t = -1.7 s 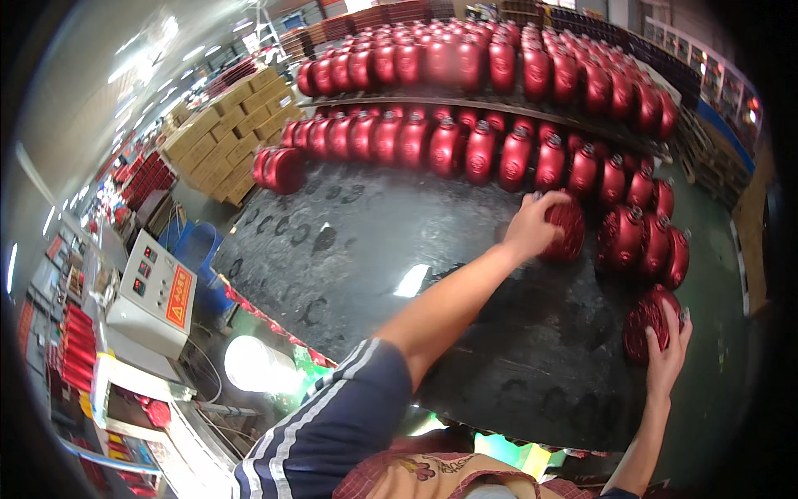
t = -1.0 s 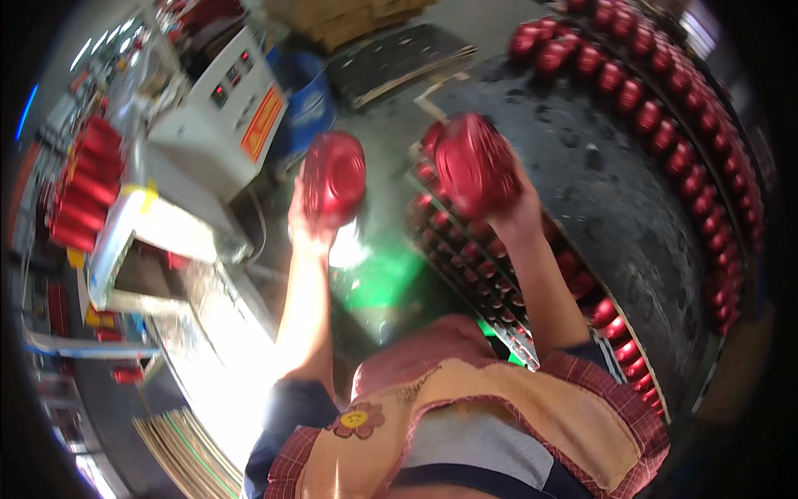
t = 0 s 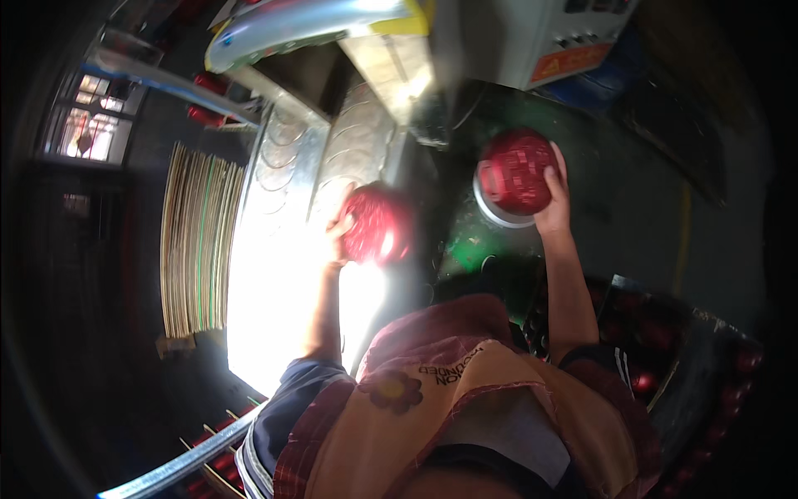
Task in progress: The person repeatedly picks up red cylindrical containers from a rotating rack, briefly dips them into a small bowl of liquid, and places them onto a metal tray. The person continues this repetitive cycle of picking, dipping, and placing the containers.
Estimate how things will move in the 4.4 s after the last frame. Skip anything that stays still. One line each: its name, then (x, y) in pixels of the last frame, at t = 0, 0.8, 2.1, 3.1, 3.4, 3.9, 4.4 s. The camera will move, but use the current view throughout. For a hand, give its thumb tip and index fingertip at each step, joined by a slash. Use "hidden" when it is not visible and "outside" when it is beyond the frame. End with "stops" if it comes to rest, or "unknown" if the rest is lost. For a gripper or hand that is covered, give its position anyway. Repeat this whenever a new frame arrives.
round flat red flask: (377, 225) (337, 197) hidden hidden hidden hidden hidden
round flat red flask: (519, 172) (330, 156) hidden hidden hidden hidden hidden
round flat red flask: hidden hidden outside (568, 202) (519, 143) (460, 186) (341, 274)
round flat red flask: hidden hidden outside (643, 291) (587, 171) (579, 167) (419, 182)
left hand: (351, 215)/(356, 186) (331, 224)/(330, 221) outside (559, 180)/(582, 194) (510, 129)/(544, 138) (445, 162)/(463, 151) (312, 263)/(334, 239)
right hand: (548, 165)/(546, 144) (397, 212)/(385, 190) outside (657, 306)/(648, 277) (595, 174)/(581, 156) (588, 168)/(570, 157) (449, 170)/(419, 162)

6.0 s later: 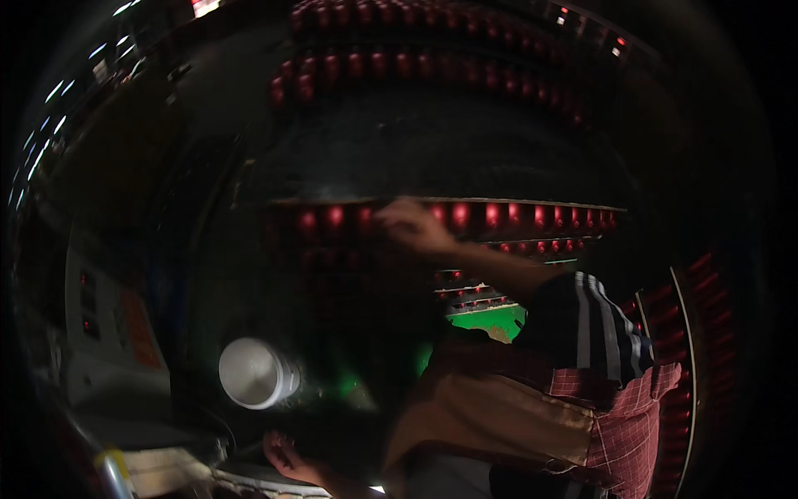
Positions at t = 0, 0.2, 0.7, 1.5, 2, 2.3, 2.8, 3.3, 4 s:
round flat red flask: (259, 99) (259, 99) (228, 114) (194, 210) (166, 344) (169, 363) (159, 369) (187, 362) (267, 438)
round flat red flask: (619, 167) (619, 167) (551, 152) (431, 104) (173, 205) (140, 267) (130, 282) (141, 287) outside
left hand: (281, 442)/(269, 434) (313, 234)/(310, 217) (292, 75)/(290, 59) (255, 125)/(227, 119) (139, 327)/(150, 298) (139, 356)/(143, 326) (128, 362)/(127, 338) (160, 385)/(157, 363) outside
right hand: (390, 249)/(374, 236) (555, 130)/(560, 112) (557, 142)/(558, 128) (457, 83)/(445, 72) (188, 207)/(169, 227) (157, 263)/(141, 278) (147, 281)/(133, 291) (160, 270)/(150, 293) outside

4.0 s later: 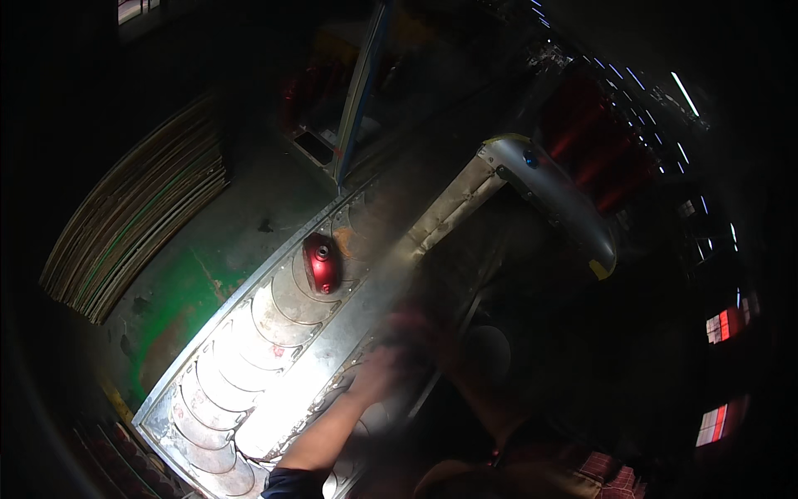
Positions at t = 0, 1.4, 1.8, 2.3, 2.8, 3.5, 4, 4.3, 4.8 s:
red cylindrical bottle: hidden hidden hidden hidden hidden outside outside (480, 346) (548, 463)
red cylindrical bottle: hidden hidden hidden hidden hidden hidden outside (507, 297) (579, 428)
left hand: (408, 376)/(418, 364) (401, 497)/(392, 491) unknown
right hand: (418, 334)/(412, 316) (418, 386)/(406, 381) unknown

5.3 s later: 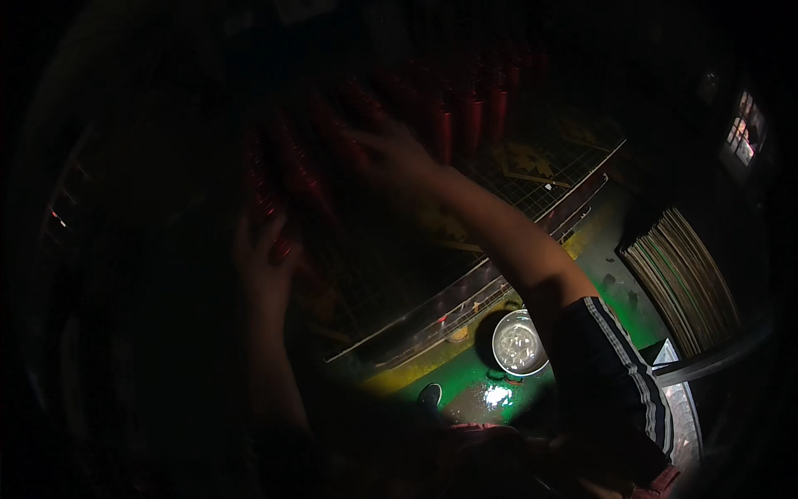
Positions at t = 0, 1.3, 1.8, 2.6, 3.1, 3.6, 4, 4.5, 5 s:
red cylindrical bottle: (289, 256) (516, 328) (604, 453) hidden hidden outside stops
red cylindrical bottle: (374, 156) (566, 379) (614, 474) hidden hidden outside outside outside hidden
red cylindrical bottle: hidden hidden hidden (294, 180) (335, 215) (516, 287) (544, 303) (636, 463) (667, 472)
red cylindrical bottle: hidden hidden hidden (463, 119) (484, 158) (591, 297) (609, 335) (658, 495) (676, 483)
left hand: (296, 251)/(281, 221) (537, 304)/(547, 313) (618, 477)/(630, 475) (282, 179)/(274, 158) (275, 236)/(269, 213) (502, 285)/(513, 293) (550, 308)/(552, 316) (622, 448)/(634, 442) (620, 460)/(629, 457)
right hand: (361, 172)/(346, 135) (626, 383)/(621, 370) (633, 474)/(645, 471) (449, 137)/(449, 103) (488, 167)/(499, 140) (586, 289)/(572, 275) (604, 320)/(595, 309) (639, 478)/(648, 477) outside/(628, 497)

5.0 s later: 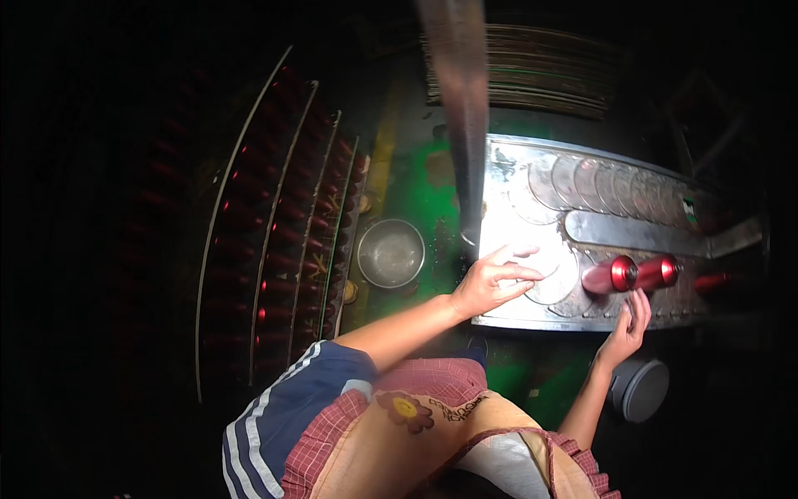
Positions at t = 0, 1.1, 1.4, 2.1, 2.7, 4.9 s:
red cylindrical bottle: hidden (148, 238) (195, 280) (344, 250) (557, 273) (714, 297)
red cylindrical bottle: hidden (158, 178) (303, 192) (372, 189) (631, 280) (731, 297)
left hand: (527, 289)/(538, 275) (144, 228)/(133, 221) (148, 266)/(146, 254) (329, 236)/(339, 229) (595, 286)/(604, 271) (315, 236)/(331, 228)
right hand: (626, 306)/(631, 294) (186, 180)/(178, 163) (307, 147)/(312, 140) (363, 175)/(338, 185) (643, 277)/(653, 265) (380, 168)/(358, 181)

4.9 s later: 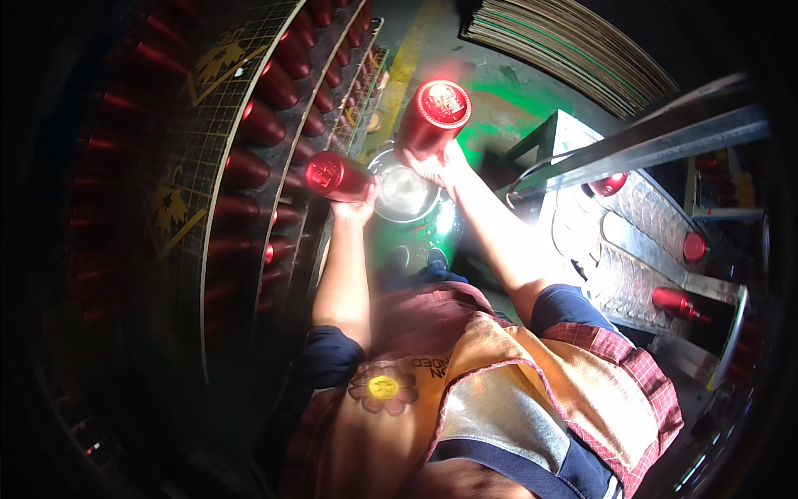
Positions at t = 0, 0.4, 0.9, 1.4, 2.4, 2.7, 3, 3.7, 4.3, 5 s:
red cylindrical bottle: (338, 177) (347, 195) (655, 324) (683, 325) (683, 325) (683, 325) (683, 325) (683, 325) (683, 325) hidden
red cylindrical bottle: (433, 120) (473, 187) (660, 317) (675, 309) hidden hidden hidden hidden hidden hidden
red cylindrical bottle: hidden hidden hidden hidden (109, 143) (121, 164) (234, 209) (341, 171) (631, 324) (634, 348)
red cylindrical bottle: hidden hidden hidden hidden (186, 53) (213, 54) (347, 90) (421, 139) (644, 329) hidden
left hand: (333, 177)/(355, 168) (340, 178)/(359, 171) (611, 298)/(624, 288) (618, 317)/(631, 315) (136, 110)/(122, 103) (124, 158)/(109, 150) (178, 198)/(188, 174) (350, 168)/(366, 164) (605, 289)/(615, 274) (244, 294)/(231, 281)
right hand: (443, 116)/(410, 123) (504, 172)/(478, 163) (665, 315)/(675, 312) (664, 326)/(673, 321) (166, 58)/(161, 38) (226, 33)/(226, 11) (389, 53)/(379, 46) (467, 138)/(432, 130) (644, 330)/(658, 322) (500, 269)/(500, 252)

